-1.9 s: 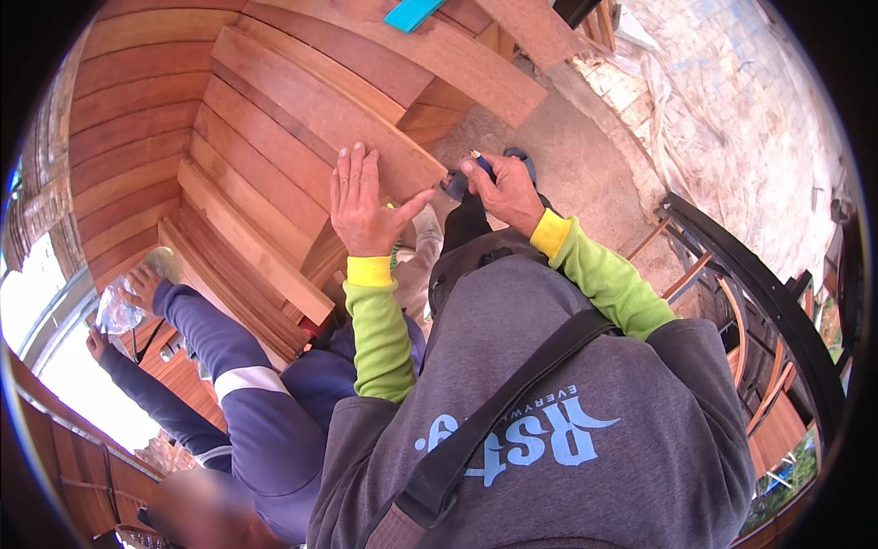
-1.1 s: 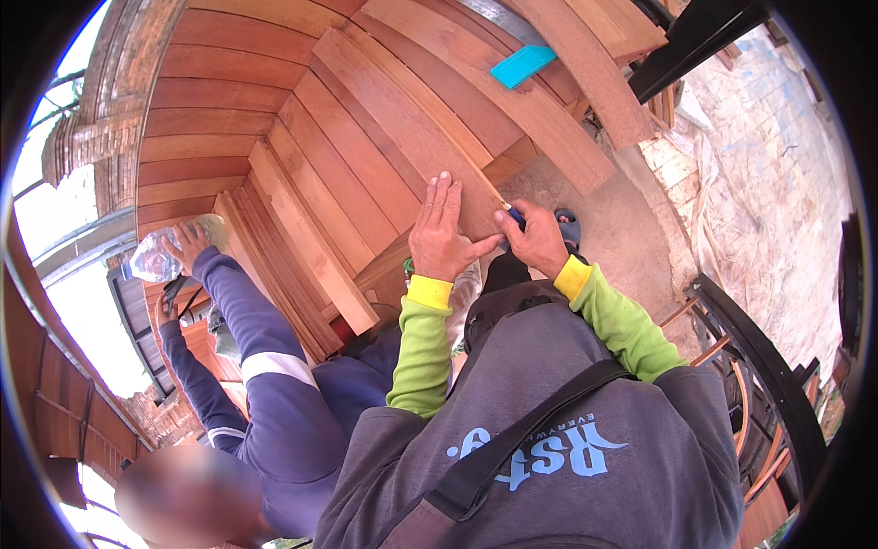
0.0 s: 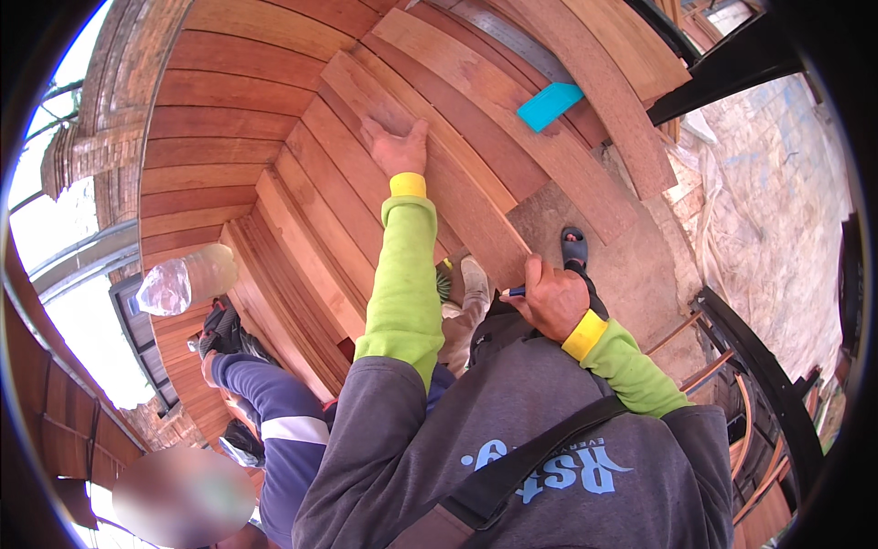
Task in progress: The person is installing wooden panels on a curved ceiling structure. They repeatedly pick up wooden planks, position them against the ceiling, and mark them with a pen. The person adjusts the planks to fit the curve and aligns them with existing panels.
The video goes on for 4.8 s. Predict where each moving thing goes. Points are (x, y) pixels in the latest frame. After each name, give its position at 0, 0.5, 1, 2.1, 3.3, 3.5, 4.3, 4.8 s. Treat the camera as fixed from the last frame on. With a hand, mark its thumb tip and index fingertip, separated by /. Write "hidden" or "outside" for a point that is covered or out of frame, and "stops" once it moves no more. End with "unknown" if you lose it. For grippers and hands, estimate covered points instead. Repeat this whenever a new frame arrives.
blue pencil: (514, 291) (513, 297) (559, 287) (560, 257) (557, 259) (550, 262) (544, 262) (551, 259)
left hand: (424, 121)/(363, 116) (424, 122)/(362, 115) (423, 118)/(360, 113) (419, 118)/(358, 112) (417, 120)/(356, 111) (419, 123)/(357, 115) (425, 122)/(365, 114) (410, 103)/(355, 95)
right hand: (509, 300)/(535, 267) (515, 302)/(534, 265) (543, 285)/(555, 266) (540, 265)/(533, 269) (541, 264)/(535, 275) (530, 264)/(525, 271) (523, 262)/(530, 273) (537, 259)/(542, 250)

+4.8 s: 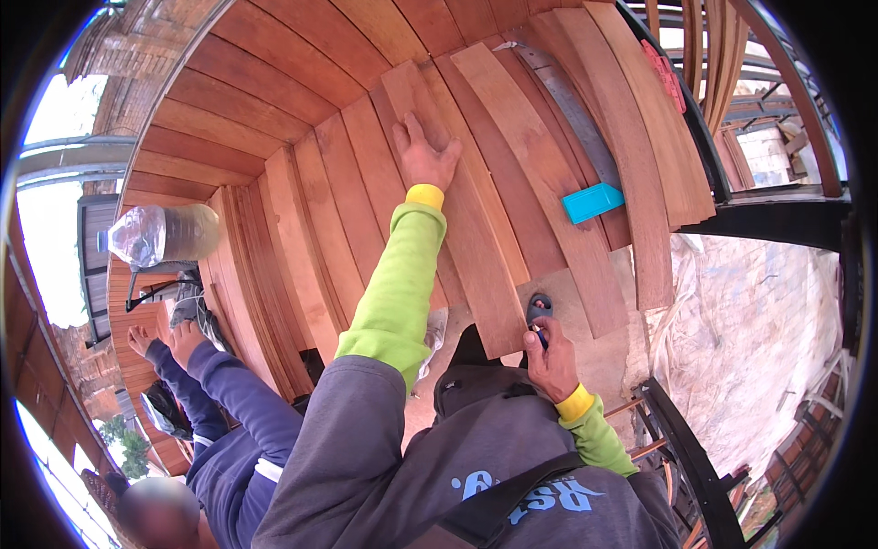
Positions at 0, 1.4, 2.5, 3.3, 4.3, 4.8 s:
reddish-brown wooden plank: (456, 213) (450, 202) (461, 207) (441, 241) (464, 238) (464, 239)
blue pencil: (540, 335) (462, 94) (449, 107) (545, 382) (529, 343) (529, 333)
left hand: (456, 142)/(406, 112) (450, 128)/(406, 96) (434, 78)/(396, 68) (412, 74)/(378, 61) (465, 166)/(403, 131) (461, 164)/(405, 126)
right hand: (529, 331)/(533, 323) (453, 101)/(452, 97) (450, 110)/(453, 109) (558, 396)/(553, 383) (518, 344)/(522, 325) (529, 342)/(518, 328)

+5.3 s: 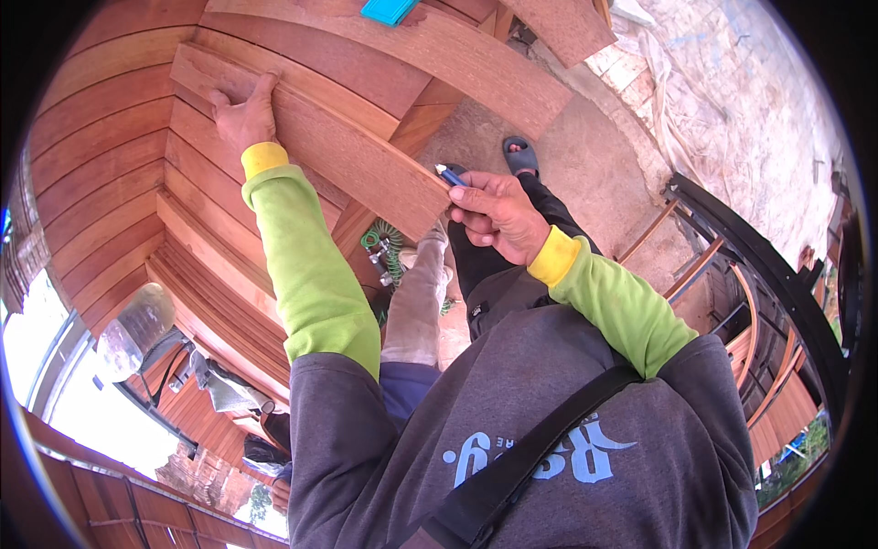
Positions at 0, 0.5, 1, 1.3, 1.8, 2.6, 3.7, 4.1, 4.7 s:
reddish-brown wooden plank: (313, 135) (315, 137) (310, 131) (306, 126) (303, 121) (343, 128) (315, 133) stops
blue pencil: (451, 177) (449, 178) (457, 183) (460, 184) (465, 187) hidden hidden (454, 201) (472, 210)
left hand: (277, 74)/(215, 93) (276, 74)/(215, 93) (281, 74)/(215, 93) (280, 72)/(218, 91) (250, 57)/(202, 72) (227, 56)/(183, 69) stops
right hand: (455, 190)/(451, 196) (459, 191)/(454, 197) (436, 200)/(443, 203) (440, 202)/(451, 205) (452, 190)/(459, 188) (292, 83)/(292, 75) (420, 169)/(403, 152) (486, 227)/(467, 209) (505, 241)/(504, 224)

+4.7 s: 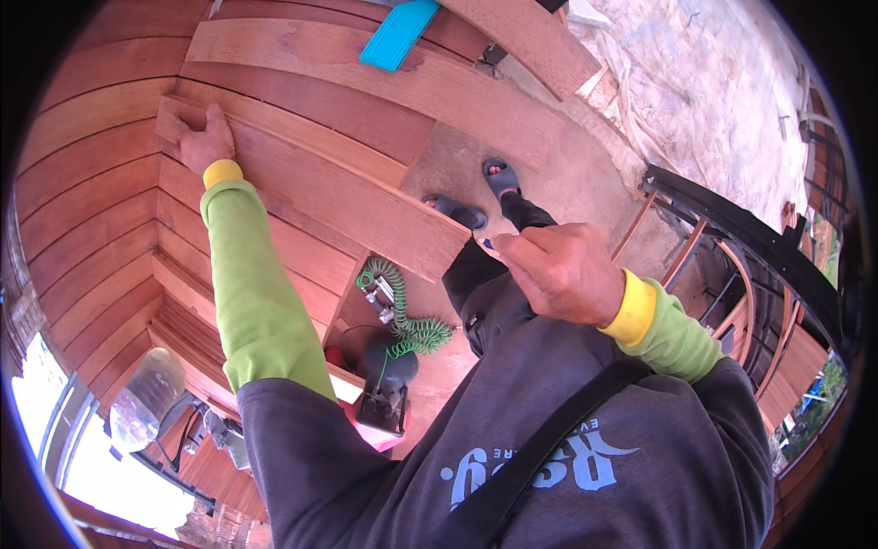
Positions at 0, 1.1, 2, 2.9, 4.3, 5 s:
reddish-brown wooden plank: (305, 181) (254, 166) (165, 183) (283, 169) (288, 277) (271, 461)
light wooden plank with chipped edge: (302, 133) (302, 133) (302, 133) (302, 133) (302, 133) (308, 184)
blue pencil: (488, 244) hidden (247, 111) (310, 132) (533, 217) (535, 240)
left hand: (217, 102)/(176, 120) (207, 106)/(186, 111) (215, 112)/(193, 118) (201, 113)/(183, 114) (249, 184)/(211, 207) (372, 296)/(344, 301)
right hand: (522, 269)/(520, 253) (260, 109)/(262, 104) (243, 108)/(250, 102) (329, 133)/(324, 125) (513, 228)/(511, 225) (487, 268)/(493, 264)

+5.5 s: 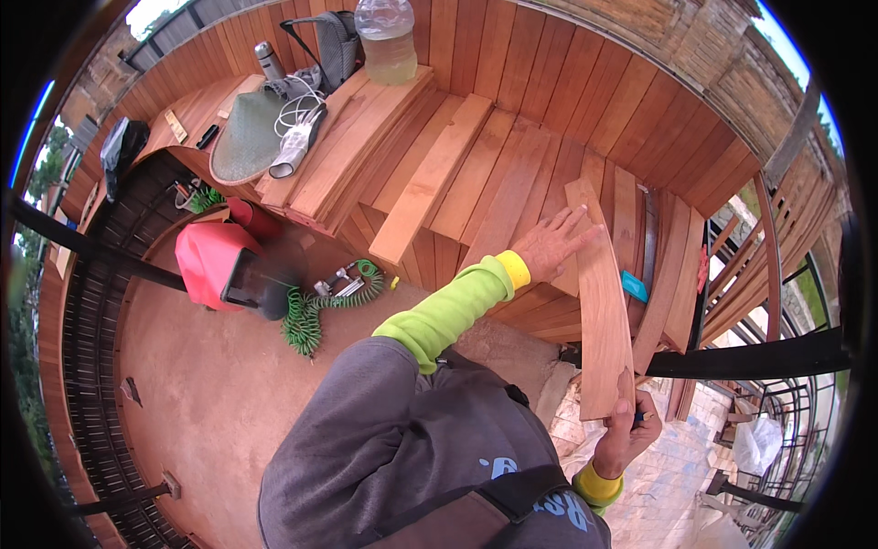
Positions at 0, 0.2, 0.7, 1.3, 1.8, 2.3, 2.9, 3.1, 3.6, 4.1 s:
reddish-brown wooden plank: (510, 199) (510, 199) (510, 199) (496, 191) (646, 210) (695, 226) (656, 194) (644, 189) (624, 174) (604, 174)
light wooden plank with chipped edge: (602, 302) (602, 312) (696, 159) (541, 122) (533, 217) (542, 227) (550, 232) stops
blue pencil: (638, 416) (632, 431) (558, 330) (505, 294) (576, 358) (595, 359) (586, 347) (582, 352) (573, 355) (558, 361)
left hand: (557, 265)/(597, 229) (567, 252)/(605, 225) (576, 185)/(562, 137) (508, 197)/(472, 167) (547, 237)/(514, 214) (553, 250)/(532, 222) (517, 336)/(526, 297) (517, 335)/(526, 298) (516, 335)/(526, 295) (530, 288)/(531, 259)
right hand: (621, 399)/(618, 393) (616, 410)/(623, 402) (550, 314)/(543, 322) (497, 282)/(493, 297) (574, 340)/(563, 358) (594, 341)/(581, 361) (580, 329)/(572, 351) (578, 333)/(569, 357) (569, 337)/(558, 360) (555, 340)/(543, 365)

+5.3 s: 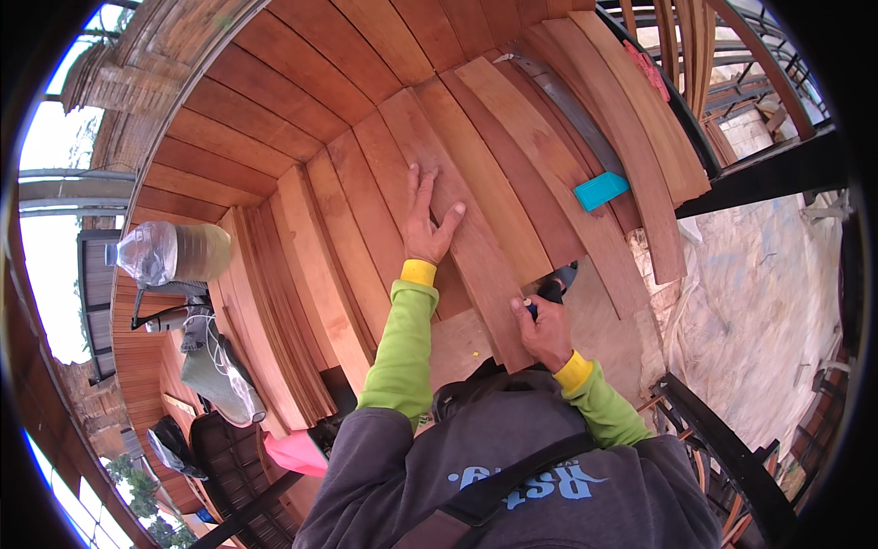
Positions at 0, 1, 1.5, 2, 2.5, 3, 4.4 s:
blue pencil: (531, 309) (516, 301) (514, 302) (520, 354) (525, 369) (523, 367) (533, 371)
left hand: (461, 205)/(436, 171) (451, 272)/(428, 238) (503, 361)/(459, 309) (504, 354)/(467, 304) (473, 340)/(455, 287) (424, 210)/(430, 211) (430, 212)/(434, 219)
right hand: (512, 303)/(522, 315) (500, 295)/(510, 307) (502, 297)/(513, 289) (515, 354)/(530, 317) (512, 362)/(527, 318) (508, 364)/(523, 321) (512, 360)/(531, 331)

